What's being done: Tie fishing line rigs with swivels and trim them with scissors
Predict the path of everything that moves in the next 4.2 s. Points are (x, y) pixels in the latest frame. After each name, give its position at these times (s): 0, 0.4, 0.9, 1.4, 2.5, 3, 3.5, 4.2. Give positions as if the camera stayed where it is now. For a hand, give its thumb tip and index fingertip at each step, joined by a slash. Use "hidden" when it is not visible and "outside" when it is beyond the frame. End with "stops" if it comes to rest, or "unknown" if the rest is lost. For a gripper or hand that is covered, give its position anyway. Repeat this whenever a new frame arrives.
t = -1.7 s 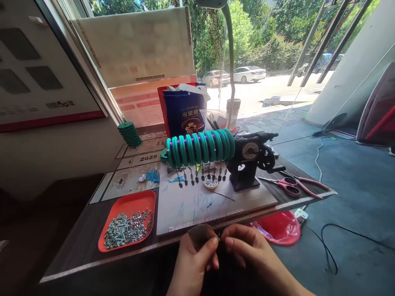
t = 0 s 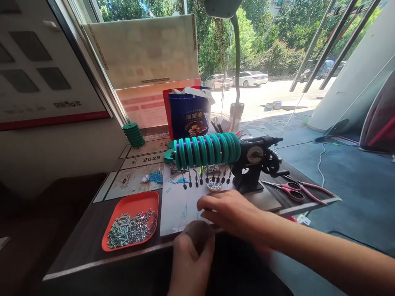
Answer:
fishing line rig with small metal swivel: hidden (217, 236) (216, 235) (221, 238) (233, 245) (233, 241) (231, 240) hidden
left hand: (215, 231)/(215, 240) (217, 237)/(214, 237) (217, 236)/(212, 235) (222, 237)/(217, 239) (235, 241)/(229, 246) (235, 241)/(232, 252) (232, 240)/(229, 246) (210, 230)/(202, 227)
right hand: (206, 213)/(205, 216) (224, 252)/(215, 250) (224, 249)/(215, 248) (224, 254)/(226, 260) (248, 267)/(249, 270) (236, 240)/(235, 245) (235, 251)/(237, 264) (205, 219)/(206, 222)

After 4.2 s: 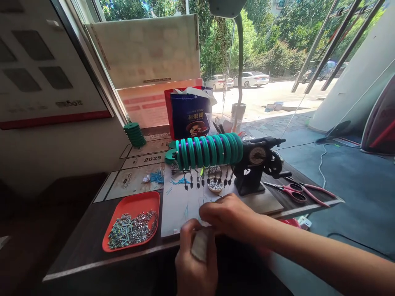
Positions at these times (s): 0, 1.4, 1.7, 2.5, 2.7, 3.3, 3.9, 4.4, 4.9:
left hand: (212, 231)/(204, 228) (233, 244)/(225, 243) (229, 242)/(225, 251) (232, 246)/(227, 248) (233, 244)/(229, 250) (231, 241)/(227, 247) (227, 243)/(227, 247) (227, 245)/(227, 247) (232, 243)/(227, 247)
right hand: (207, 220)/(208, 223) (237, 262)/(237, 267) (239, 278)/(248, 287) (247, 243)/(238, 246) (244, 246)/(235, 246) (235, 236)/(234, 247) (239, 240)/(232, 248) (244, 237)/(241, 243) (241, 244)/(237, 247)

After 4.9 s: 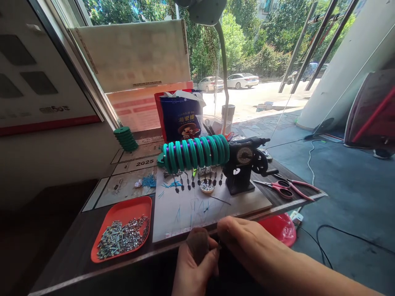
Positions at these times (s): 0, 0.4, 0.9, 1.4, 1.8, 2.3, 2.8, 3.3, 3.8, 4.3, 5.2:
left hand: (221, 245)/(217, 250) (223, 243)/(216, 250) (221, 244)/(216, 250) (212, 258)/(215, 248) (215, 264)/(218, 253) (213, 265)/(215, 258) (219, 254)/(216, 253) (221, 250)/(219, 251) (225, 248)/(218, 254) (220, 248)/(215, 248) (210, 270)/(216, 257)
right hand: (229, 246)/(225, 249) (232, 254)/(218, 253) (224, 247)/(222, 245) (221, 240)/(222, 248) (218, 241)/(220, 248) (218, 246)/(220, 252) (216, 248)/(216, 256) (217, 247)/(216, 250) (219, 246)/(217, 244) (221, 244)/(220, 249) (215, 245)/(220, 251)

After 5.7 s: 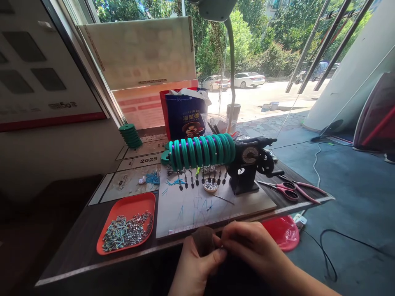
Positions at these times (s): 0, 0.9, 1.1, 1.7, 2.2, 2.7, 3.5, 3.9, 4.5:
fishing line rig with small metal swivel: (222, 245) (221, 242) (221, 242) (220, 243) (222, 243) (223, 236) hidden hidden (199, 248)
long thin metal needle: (224, 199) (224, 199) (224, 199) (224, 199) (224, 199) (224, 199) (224, 199) (224, 244) (211, 248)
left hand: (229, 248)/(221, 249) (225, 246)/(220, 244) (223, 245)/(219, 244) (212, 240)/(216, 242) (217, 238)/(216, 236) (226, 235)/(225, 238) (205, 247)/(200, 254) (192, 241)/(195, 235) (198, 243)/(199, 242)
right hand: (220, 243)/(224, 250) (220, 262)/(226, 268) (219, 257)/(221, 266) (219, 252)/(219, 260) (235, 222)/(238, 236) (226, 251)/(220, 235) (229, 214)/(225, 202) (236, 237)/(232, 240) (225, 246)/(221, 251)

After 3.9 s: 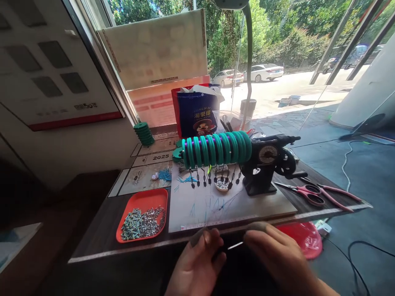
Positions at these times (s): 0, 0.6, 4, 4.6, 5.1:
long thin metal needle: (238, 244) (224, 246) hidden hidden hidden
pink-handled pliers: (327, 191) (327, 191) (217, 281) (289, 235) (340, 203)
right hand: (250, 237)/(246, 240) (238, 246)/(233, 250) (224, 282)/(224, 285) unknown

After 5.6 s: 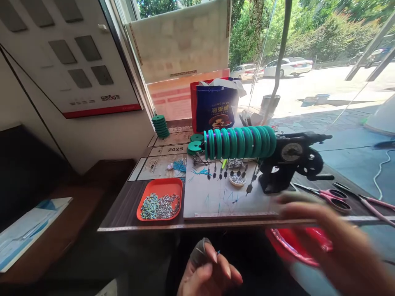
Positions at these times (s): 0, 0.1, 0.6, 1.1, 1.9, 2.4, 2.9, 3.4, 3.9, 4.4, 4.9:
fishing line rig with small metal swivel: (218, 252) (213, 252) hidden hidden hidden hidden hidden hidden hidden (230, 233) (228, 233)
long thin metal needle: (201, 252) (196, 250) (208, 253) (221, 220) hidden hidden hidden (236, 244) (232, 243) stops
left hand: (210, 266)/(214, 265) (206, 262)/(209, 256) (221, 253)/(213, 250) (221, 220)/(222, 241) (215, 212)/(221, 237) unknown
right hand: (292, 225)/(280, 211) (240, 259)/(213, 237) (252, 250)/(216, 214) (242, 230)/(211, 203) (241, 217)/(243, 208) (258, 225)/(261, 217) (235, 229)/(238, 226) (232, 218)/(239, 230) (238, 212)/(233, 214) (239, 239)/(234, 238) (272, 211)/(268, 213)

